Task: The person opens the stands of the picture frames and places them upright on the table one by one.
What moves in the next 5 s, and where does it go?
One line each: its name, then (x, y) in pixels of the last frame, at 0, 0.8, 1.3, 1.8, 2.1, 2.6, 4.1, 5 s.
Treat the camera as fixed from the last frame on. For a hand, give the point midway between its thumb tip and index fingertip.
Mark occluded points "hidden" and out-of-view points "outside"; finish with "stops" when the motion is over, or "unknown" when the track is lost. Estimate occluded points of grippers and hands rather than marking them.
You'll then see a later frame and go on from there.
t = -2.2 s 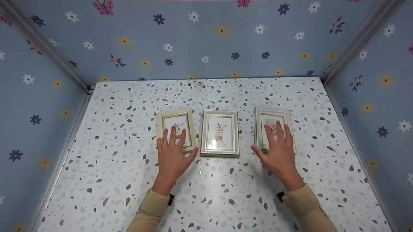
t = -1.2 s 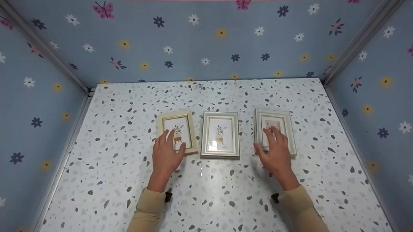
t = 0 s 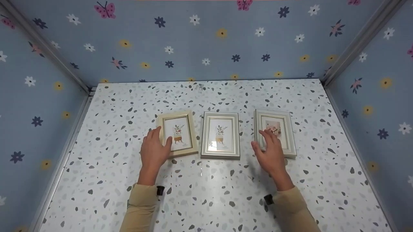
right hand: (251, 133) (249, 135) (248, 136) (246, 136) (245, 136) (241, 137) (231, 142) (224, 145)

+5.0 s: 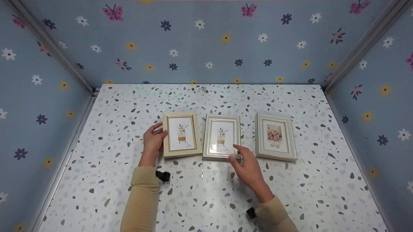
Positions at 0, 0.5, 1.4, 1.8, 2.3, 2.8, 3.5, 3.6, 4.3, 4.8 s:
beige wooden picture frame with plant print: (181, 134) (180, 133) (186, 131) (188, 131) (190, 130) (192, 130) (197, 132) (198, 132) (203, 135) (206, 138)
left hand: (160, 124) (159, 123) (164, 121) (166, 121) (168, 120) (170, 119) (175, 120) (176, 121) (180, 122) (184, 125)
right hand: (226, 147) (225, 148) (228, 147) (229, 146) (230, 146) (230, 145) (231, 144) (231, 144) stops

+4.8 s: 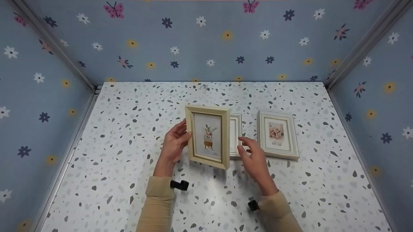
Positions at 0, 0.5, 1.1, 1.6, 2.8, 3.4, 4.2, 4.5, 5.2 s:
beige wooden picture frame with plant print: (208, 136) (210, 141) (214, 147) (212, 151) (210, 155) stops
left hand: (186, 123) (189, 126) (195, 130) (198, 131) stops
right hand: (233, 139) (233, 138) (231, 138) (228, 140) (212, 148) (208, 152) (207, 155) (207, 154) (210, 155)

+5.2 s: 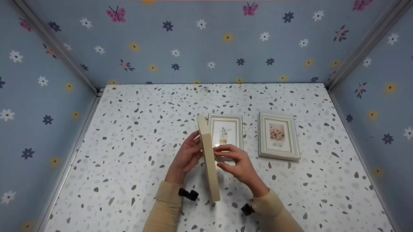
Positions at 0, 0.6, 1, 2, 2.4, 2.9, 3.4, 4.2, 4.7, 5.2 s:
beige wooden picture frame with plant print: (208, 157) (208, 157) (210, 158) (213, 155) (212, 153) (212, 151) (211, 148) (212, 144) stops
left hand: (200, 133) (198, 136) (199, 136) (199, 135) (196, 134) (194, 134) (191, 133) stops
right hand: (211, 156) (216, 156) (215, 155) (214, 152) (222, 148) (232, 140) (233, 141) (232, 140) (231, 138) (231, 137)

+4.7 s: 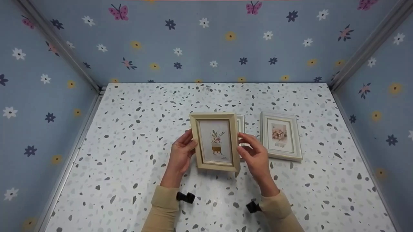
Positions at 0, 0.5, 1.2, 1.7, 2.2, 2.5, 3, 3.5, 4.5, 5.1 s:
beige wooden picture frame with plant print: (216, 142) (216, 142) (216, 142) (214, 140) (207, 138) (198, 135) (190, 132) (183, 129) (177, 126) (177, 127)
left hand: (192, 131) (192, 131) (192, 132) (189, 132) (183, 131) (174, 129) (166, 125) (158, 123) (154, 120) (154, 122)
right hand: (233, 138) (233, 136) (233, 136) (231, 135) (224, 133) (215, 128) (207, 125) (199, 123) (191, 119) (191, 120)

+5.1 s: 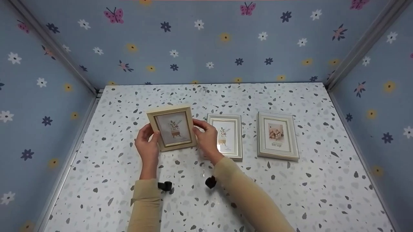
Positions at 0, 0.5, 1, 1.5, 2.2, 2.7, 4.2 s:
left hand: (151, 124) (150, 126) (146, 128) (148, 130) (162, 131) (178, 133) (205, 129)
right hand: (188, 121) (190, 121) (196, 123) (205, 124) (220, 122) (231, 123) (237, 129)

